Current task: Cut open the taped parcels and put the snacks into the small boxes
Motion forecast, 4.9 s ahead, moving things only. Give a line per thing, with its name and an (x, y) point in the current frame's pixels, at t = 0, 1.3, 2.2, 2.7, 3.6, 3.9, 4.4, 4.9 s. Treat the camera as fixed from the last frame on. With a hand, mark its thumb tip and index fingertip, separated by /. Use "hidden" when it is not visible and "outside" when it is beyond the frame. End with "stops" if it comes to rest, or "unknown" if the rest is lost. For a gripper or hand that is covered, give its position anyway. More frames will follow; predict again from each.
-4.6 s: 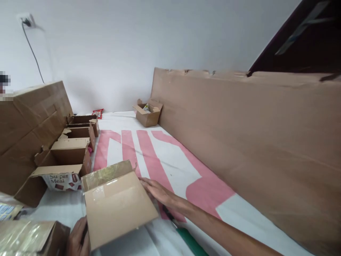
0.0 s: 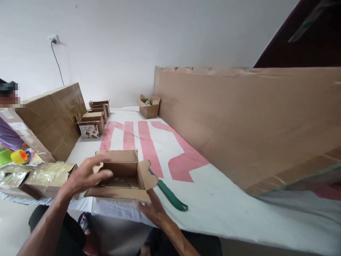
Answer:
open empty cardboard box: (119, 181) (86, 135) (83, 139) stops
taped cardboard parcel with rounded side flaps: (52, 179) (52, 179) (52, 184) (51, 188) (98, 175) (96, 174) stops
green-handled knife: (168, 193) (168, 193) (168, 193) (168, 193) (168, 193) (166, 187) (164, 179) (101, 165)
left hand: (109, 171)/(110, 159) (82, 143)/(84, 139) (42, 173)/(41, 170) (43, 186)/(41, 182) (79, 171)/(83, 168) (83, 175)/(86, 168) (85, 176)/(88, 169) (85, 175)/(90, 168)

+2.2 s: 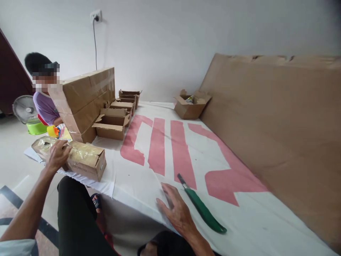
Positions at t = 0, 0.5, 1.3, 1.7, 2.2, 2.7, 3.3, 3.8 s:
taped cardboard parcel with rounded side flaps: (84, 160) (83, 163) (126, 163) (127, 161) (126, 162) stops
green-handled knife: (201, 207) (201, 207) (201, 207) (200, 198) (197, 186) (134, 153) (125, 150) (121, 147)
left hand: (71, 147)/(70, 145) (71, 159)/(69, 155) (106, 154)/(108, 152) (109, 159)/(111, 152) (111, 160)/(114, 154) stops
right hand: (160, 197)/(160, 185) (100, 183)/(108, 154) (148, 176)/(142, 152) (166, 177)/(163, 168) (194, 186)/(195, 189) (139, 158)/(132, 156) (130, 153)/(124, 153) (127, 149)/(125, 153)

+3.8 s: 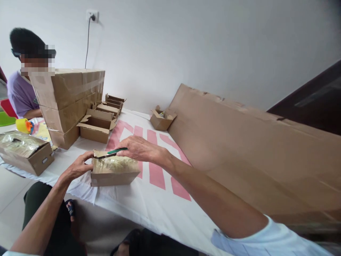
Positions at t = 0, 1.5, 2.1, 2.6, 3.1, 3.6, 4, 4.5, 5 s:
taped cardboard parcel with rounded side flaps: (115, 169) (116, 167) (117, 166) (120, 166) (123, 172) (124, 172) stops
green-handled knife: (115, 151) (127, 152) (171, 162) (179, 191) (179, 191) (179, 191) (179, 191) (179, 191) hidden
red and clear rice cracker bag: hidden hidden hidden (141, 167) (141, 167) (141, 167) (141, 167) (141, 167) (133, 171)
left hand: (97, 166)/(101, 157) (95, 166)/(101, 157) (98, 164)/(103, 155) (99, 175)/(99, 145) (104, 175)/(106, 150) (102, 157)/(103, 145) (99, 159)/(100, 158) (107, 167)/(102, 153) (111, 177)/(105, 153)
right hand: (117, 154)/(114, 157) (129, 153)/(128, 156) (170, 167)/(163, 165) (142, 164)/(136, 157) (131, 180)/(144, 163) (148, 173)/(148, 166) (149, 173)/(142, 168) (135, 167)/(135, 168) (133, 165)/(134, 172)

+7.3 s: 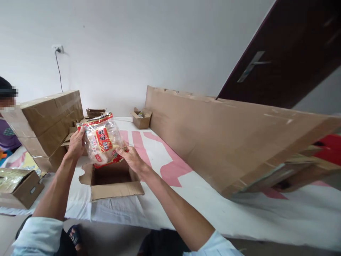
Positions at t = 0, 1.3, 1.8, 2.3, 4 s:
red and clear rice cracker bag: (102, 141) (106, 140) (106, 135) (73, 107) (83, 148)
left hand: (87, 126)/(87, 132) (102, 152)/(99, 150) (99, 149)/(97, 146) (75, 131)/(66, 122) unknown
right hand: (116, 148)/(113, 150) (112, 151)/(115, 154) (114, 148)/(112, 148) (107, 138)/(106, 132) (136, 179)/(132, 179)

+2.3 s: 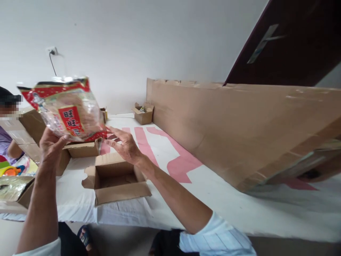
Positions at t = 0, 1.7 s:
red and clear rice cracker bag: (67, 110) (84, 150)
right hand: (105, 140)/(104, 133) (141, 178)/(137, 178)

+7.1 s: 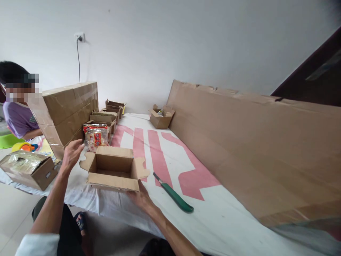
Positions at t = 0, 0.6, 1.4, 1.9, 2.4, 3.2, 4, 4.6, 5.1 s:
taped cardboard parcel with rounded side flaps: (113, 169) (91, 151) (94, 153) (95, 149) stops
taped cardboard parcel with white label: (29, 169) (29, 169) (29, 169) (29, 169) (34, 170) (93, 178) (95, 174) (114, 179) (121, 178)
left hand: (84, 145)/(82, 141) (91, 168)/(86, 166) (91, 173)/(88, 163) (67, 184)/(70, 183) (22, 160)/(13, 160) (77, 175)/(71, 167) (78, 174)/(74, 168) (88, 176)/(89, 178) (101, 175)/(103, 170)
right hand: (126, 189)/(127, 179) (98, 167)/(101, 158) (104, 171)/(106, 162) (112, 186)/(109, 181) (126, 198)/(122, 195) (129, 193)/(125, 183) (123, 201)/(118, 203) (130, 200)/(132, 180) (135, 193)/(137, 182)

